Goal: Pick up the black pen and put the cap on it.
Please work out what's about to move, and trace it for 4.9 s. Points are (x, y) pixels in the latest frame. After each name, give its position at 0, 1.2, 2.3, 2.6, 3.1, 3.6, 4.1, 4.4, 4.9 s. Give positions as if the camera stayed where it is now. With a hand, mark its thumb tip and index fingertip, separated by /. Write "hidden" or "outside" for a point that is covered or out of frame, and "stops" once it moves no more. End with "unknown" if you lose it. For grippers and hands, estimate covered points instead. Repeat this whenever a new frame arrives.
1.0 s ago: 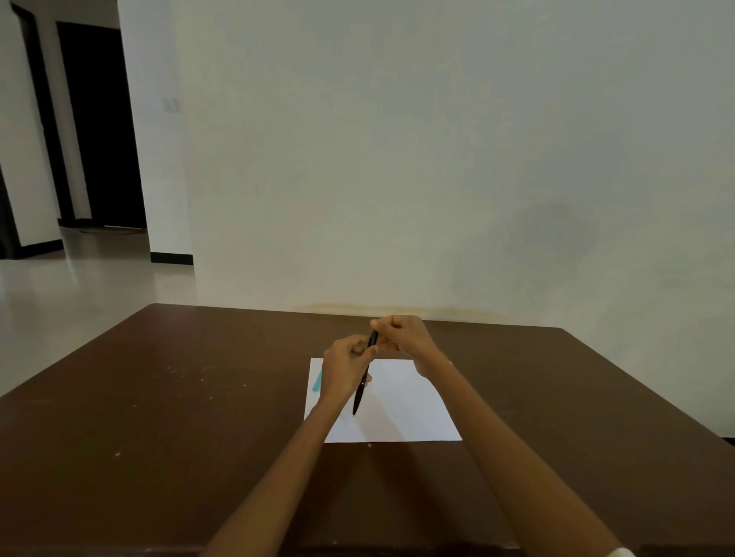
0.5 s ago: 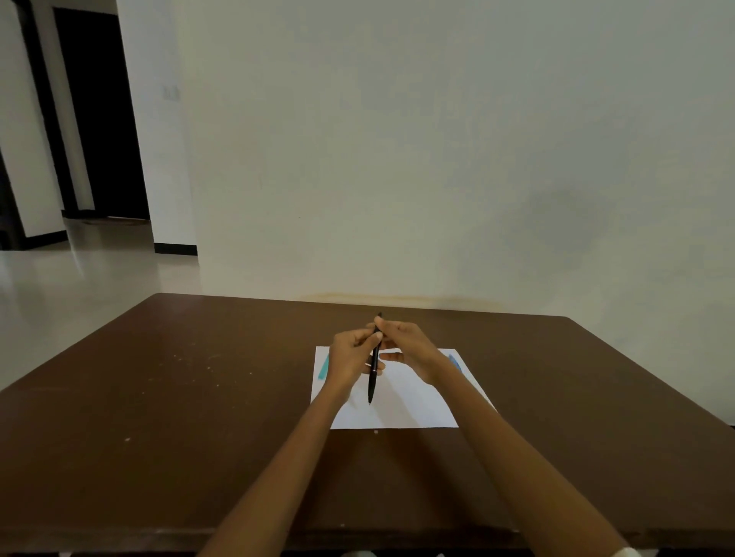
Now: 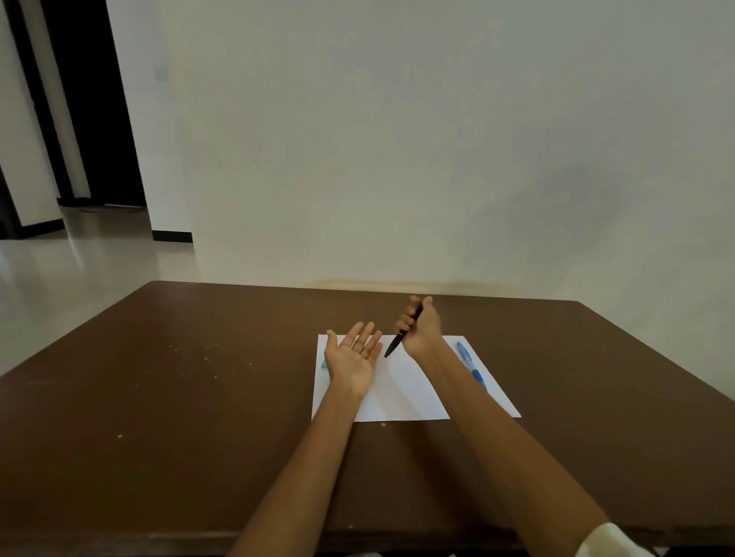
black pen: (405, 328) (383, 316) (385, 310) (387, 312) (386, 313) (387, 312) stops
right hand: (426, 300)/(409, 302) (396, 281)/(394, 300) (397, 276)/(396, 293) (399, 277)/(398, 293) (397, 278)/(397, 294) (396, 277)/(397, 294) (394, 271)/(396, 290) stops

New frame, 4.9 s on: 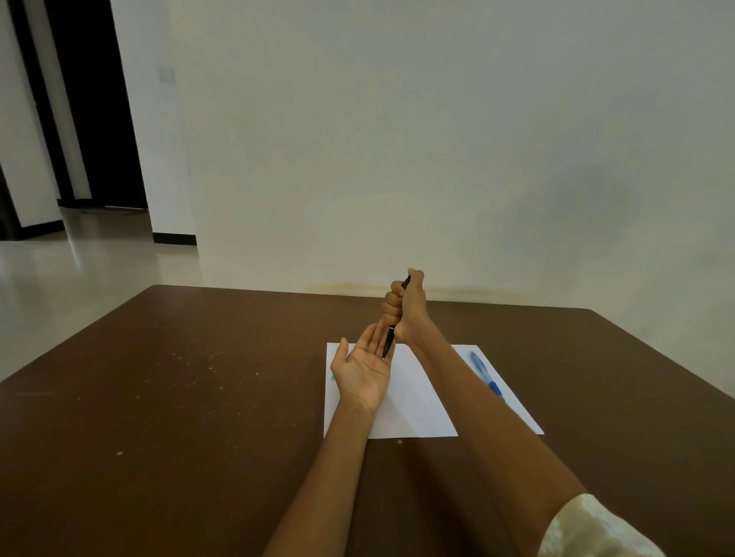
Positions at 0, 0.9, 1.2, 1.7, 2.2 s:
black pen: (396, 317) (400, 311) (420, 355) (416, 374) (417, 377)
left hand: (348, 336)/(376, 326) (348, 336)/(376, 327) (358, 332)/(381, 324) (391, 334)/(395, 330) (396, 336)/(397, 331)
right hand: (405, 274)/(407, 297) (412, 277)/(402, 291) (417, 317)/(409, 320) (408, 340)/(414, 347) (410, 342)/(411, 357)

